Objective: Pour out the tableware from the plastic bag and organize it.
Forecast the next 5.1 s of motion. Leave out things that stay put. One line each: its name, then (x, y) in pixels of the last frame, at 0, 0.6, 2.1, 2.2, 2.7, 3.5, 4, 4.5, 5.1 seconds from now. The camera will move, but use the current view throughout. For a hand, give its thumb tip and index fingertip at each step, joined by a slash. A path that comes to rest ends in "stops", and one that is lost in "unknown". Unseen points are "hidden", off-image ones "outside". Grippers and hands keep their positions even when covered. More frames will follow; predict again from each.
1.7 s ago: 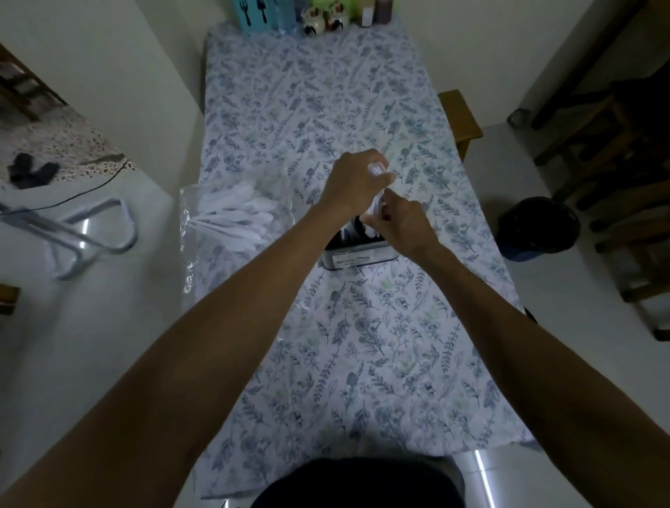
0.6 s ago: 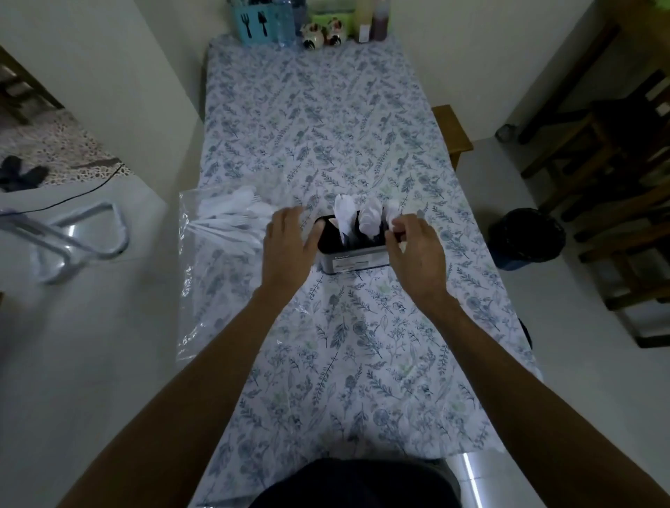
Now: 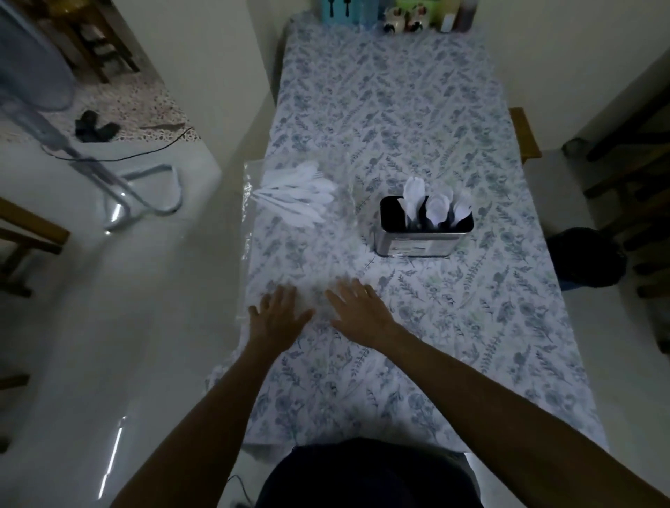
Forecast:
clear plastic bag: (300, 239) (338, 325) (380, 340) (381, 340) (380, 340) (363, 334) (370, 336) (368, 338) (360, 337)
pile of mixed white plastic cutlery: (296, 195) (302, 317) (332, 335) (332, 336) (329, 336) (378, 313) (408, 307) (410, 308) (405, 322)
left hand: (312, 310)/(291, 286) (434, 420)/(424, 387) (289, 338)/(279, 347) (288, 338)/(281, 358) (282, 337)/(286, 347) (283, 299)/(291, 307) (301, 288)/(306, 296) (297, 286)/(301, 293) (278, 288)/(286, 273)
right hand: (331, 320)/(331, 287) (427, 340)/(424, 318) (405, 355)/(405, 347) (406, 350)/(406, 347) (402, 333)/(402, 331) (403, 338)/(403, 335) (406, 340)/(407, 338) (411, 341)/(412, 336) (458, 339)/(472, 341)

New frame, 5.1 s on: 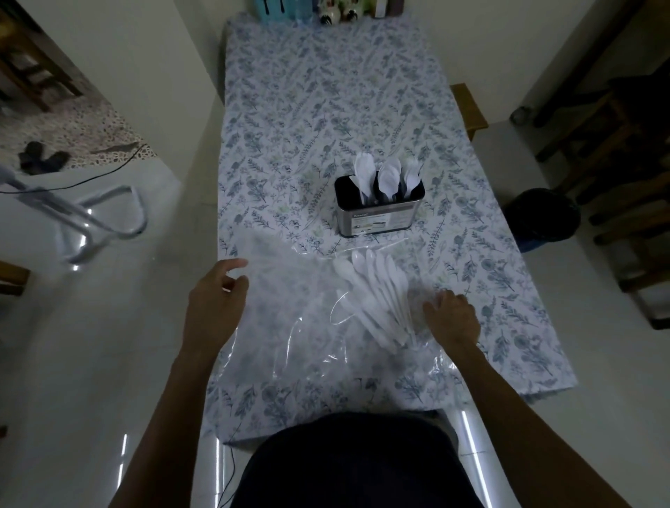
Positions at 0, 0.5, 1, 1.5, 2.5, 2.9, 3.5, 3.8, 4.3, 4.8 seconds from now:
clear plastic bag: (330, 312) (332, 312) (337, 305) (341, 310) (328, 319) (325, 320) (323, 317) (320, 318) (321, 320) (285, 281)
pile of mixed white plastic cutlery: (377, 295) (373, 292) (387, 292) (391, 294) (379, 285) (373, 285) (369, 283) (364, 284) (376, 289) (405, 304)
left hand: (241, 277)/(247, 262) (224, 274)/(230, 278) (216, 278)/(225, 278) (253, 289)/(240, 282) (351, 291)/(341, 293) (346, 292)/(338, 297) (343, 294)/(336, 299) (347, 297)/(342, 298) (370, 292)/(337, 281) (320, 252)/(316, 252)
right hand: (427, 302)/(441, 303) (431, 285)/(435, 284) (460, 285)/(458, 283) (443, 285)/(441, 285) (383, 316)/(407, 284) (364, 325)/(393, 278) (371, 320)/(386, 277) (385, 312)/(374, 277) (395, 312)/(384, 280) (426, 330)/(422, 294)

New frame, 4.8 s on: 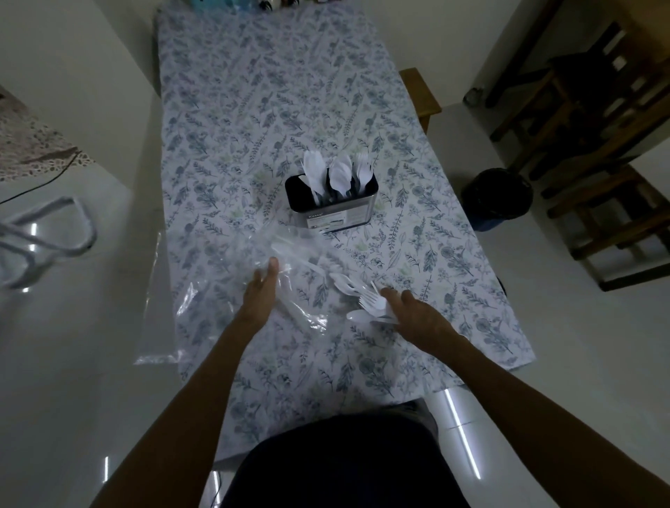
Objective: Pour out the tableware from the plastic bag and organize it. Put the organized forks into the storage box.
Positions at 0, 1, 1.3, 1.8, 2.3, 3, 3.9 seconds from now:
clear plastic bag: (241, 293) (235, 297) (235, 312) (234, 279) (225, 262) (241, 271) (241, 271)
pile of mixed white plastic cutlery: (368, 302) (382, 282) stops
left hand: (275, 260)/(273, 257) (265, 277)/(263, 283) (271, 291)/(279, 295) (296, 283)/(262, 266) (252, 323)/(261, 260) (312, 316)/(304, 293) (376, 331)/(369, 322)
right hand: (391, 325)/(385, 289) (347, 303)/(366, 276) (320, 293)/(316, 278) (393, 319)/(403, 315) (374, 324)/(384, 323) (432, 304)/(439, 306) (406, 296)/(413, 287)

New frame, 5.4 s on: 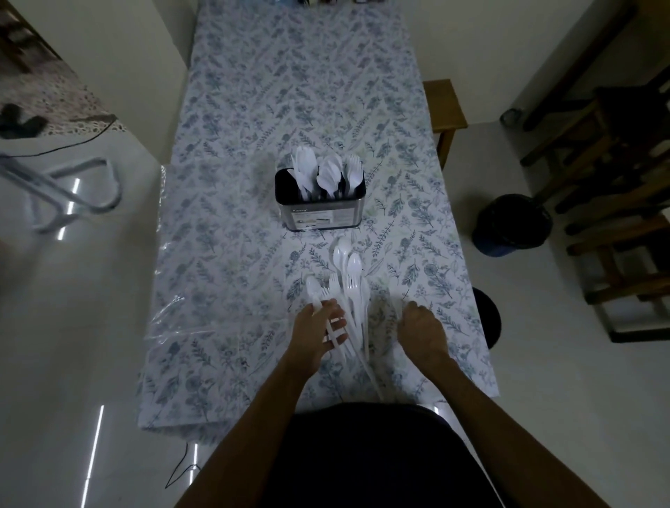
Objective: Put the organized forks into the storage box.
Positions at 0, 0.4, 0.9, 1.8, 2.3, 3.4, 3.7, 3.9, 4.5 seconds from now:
bunch of white plastic knives: (329, 329) (324, 327) (321, 329) (314, 328) (302, 340) (294, 345) (288, 345) (288, 344) (295, 345)
left hand: (335, 302)/(338, 308) (324, 303)/(333, 312) (335, 293)/(337, 302) (323, 294)/(332, 309) (311, 304)/(312, 314) (294, 309)/(300, 316) (285, 308)/(291, 314) (286, 310)/(291, 315) (300, 310)/(297, 316)
right hand: (403, 317)/(409, 312) (365, 322)/(370, 324) (375, 319)/(378, 313) (347, 337)/(362, 339) (378, 346)/(387, 352) (361, 307)/(347, 299) (358, 316)/(347, 311) (357, 315)/(355, 309) (373, 328)/(372, 318)

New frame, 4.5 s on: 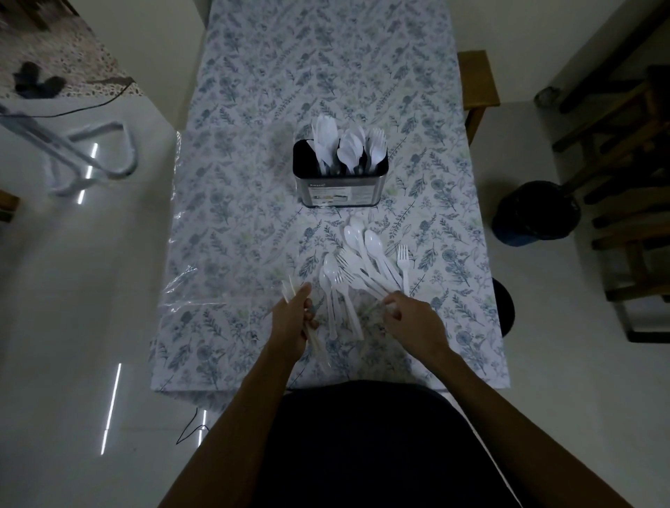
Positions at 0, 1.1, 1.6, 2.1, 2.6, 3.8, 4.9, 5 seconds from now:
bunch of white plastic knives: (306, 323) (308, 311) (318, 296) (339, 242) (352, 173) (325, 147) stops
left hand: (312, 288)/(308, 294) (298, 271)/(304, 286) (311, 251)/(314, 265) (363, 234)/(358, 251) (367, 198)/(359, 184) (324, 201)/(288, 186) (304, 286)/(310, 294) (311, 291)/(316, 301)
right hand: (385, 311)/(385, 300) (402, 287)/(396, 269) (336, 291)/(345, 282) (365, 227)/(364, 233) (337, 155)/(365, 170) (408, 204)/(424, 198) (353, 307)/(360, 306) (355, 309)/(364, 307)

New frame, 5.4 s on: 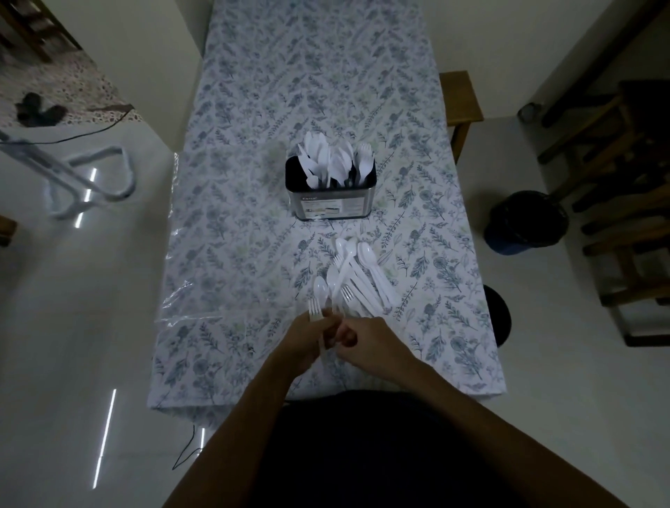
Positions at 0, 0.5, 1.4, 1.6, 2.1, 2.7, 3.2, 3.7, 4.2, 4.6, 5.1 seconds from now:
bunch of white plastic forks: (318, 327) (323, 333) (326, 342) (317, 333) (313, 326) (314, 325) (317, 323) (319, 327) (330, 328) (316, 327) (316, 328)
left hand: (341, 318)/(340, 322) (337, 315)/(340, 321) (329, 293)/(353, 316) (312, 297)/(330, 310) (315, 298)/(321, 306) (316, 296)/(321, 301) (321, 291)/(326, 300) (318, 298)/(320, 298) (342, 295)/(344, 303) (318, 294)/(322, 299) (319, 292)/(320, 298)
right hand: (339, 349)/(339, 343) (384, 346)/(382, 333) (341, 334)/(330, 331) (342, 314)/(334, 316) (352, 330)/(360, 325) (356, 295)/(364, 293) (347, 310)/(354, 313) (362, 294)/(373, 290) (354, 330)/(364, 333) (366, 297)/(374, 295) (367, 303)/(375, 303)

